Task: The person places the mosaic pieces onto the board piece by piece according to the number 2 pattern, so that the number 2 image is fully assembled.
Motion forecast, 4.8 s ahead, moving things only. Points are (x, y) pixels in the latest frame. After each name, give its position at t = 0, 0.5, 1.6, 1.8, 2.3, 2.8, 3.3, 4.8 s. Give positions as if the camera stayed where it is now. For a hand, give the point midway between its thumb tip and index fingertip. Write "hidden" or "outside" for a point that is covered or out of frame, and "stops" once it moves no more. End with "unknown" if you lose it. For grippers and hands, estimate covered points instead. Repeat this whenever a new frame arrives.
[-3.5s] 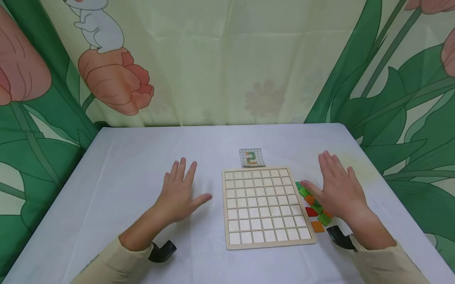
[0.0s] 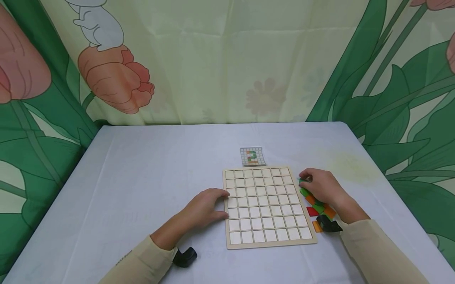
dark green quarter-circle tile: (303, 181) (303, 179) (302, 178) (302, 177) (301, 177) (294, 176) (285, 176) (271, 179)
right hand: (303, 182) (304, 180) (302, 178) (302, 178) (302, 176) (295, 176) (285, 175) (271, 178)

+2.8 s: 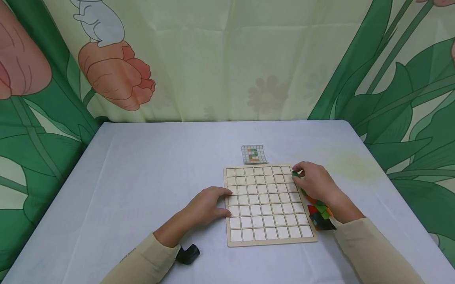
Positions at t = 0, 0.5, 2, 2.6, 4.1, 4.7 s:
dark green quarter-circle tile: (296, 174) (286, 174) (272, 177) stops
right hand: (296, 174) (287, 174) (272, 176) (270, 177) (281, 174) (296, 175)

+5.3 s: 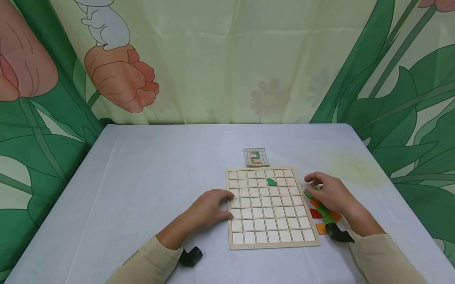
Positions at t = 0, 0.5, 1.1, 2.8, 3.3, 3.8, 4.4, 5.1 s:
light green square tile: (318, 191) (318, 191) (318, 191) (315, 188) (314, 188) (314, 186) stops
right hand: (307, 185) (311, 189) (316, 188) (319, 189) (318, 189) (316, 188) (318, 186) (313, 184)

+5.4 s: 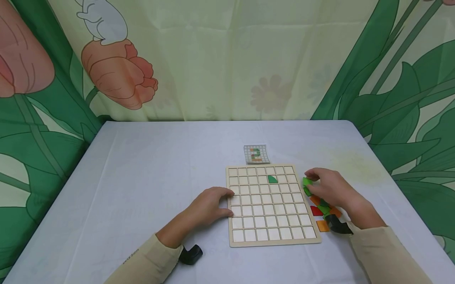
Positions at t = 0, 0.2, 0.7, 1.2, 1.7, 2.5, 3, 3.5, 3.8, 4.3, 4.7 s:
light green square tile: (308, 181) (305, 181) (297, 179) (289, 177) (281, 176) (271, 176) (266, 177) stops
right hand: (309, 182) (305, 180) (298, 178) (291, 175) (282, 174) (272, 174) (267, 176) (265, 178) stops

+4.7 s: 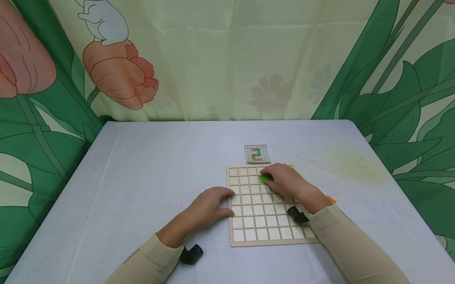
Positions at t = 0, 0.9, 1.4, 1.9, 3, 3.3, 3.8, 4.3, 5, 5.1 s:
right hand: (265, 179) (265, 180) (265, 179) (274, 176) (307, 187) stops

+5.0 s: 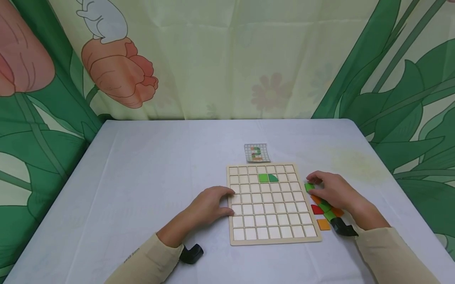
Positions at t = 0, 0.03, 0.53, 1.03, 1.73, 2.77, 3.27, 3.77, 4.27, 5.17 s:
light green square tile: (309, 186) (309, 187) (310, 185) (301, 179) (283, 177) (261, 176) (253, 176) stops
right hand: (309, 187) (309, 187) (310, 184) (303, 178) (285, 175) (262, 174) (254, 175) stops

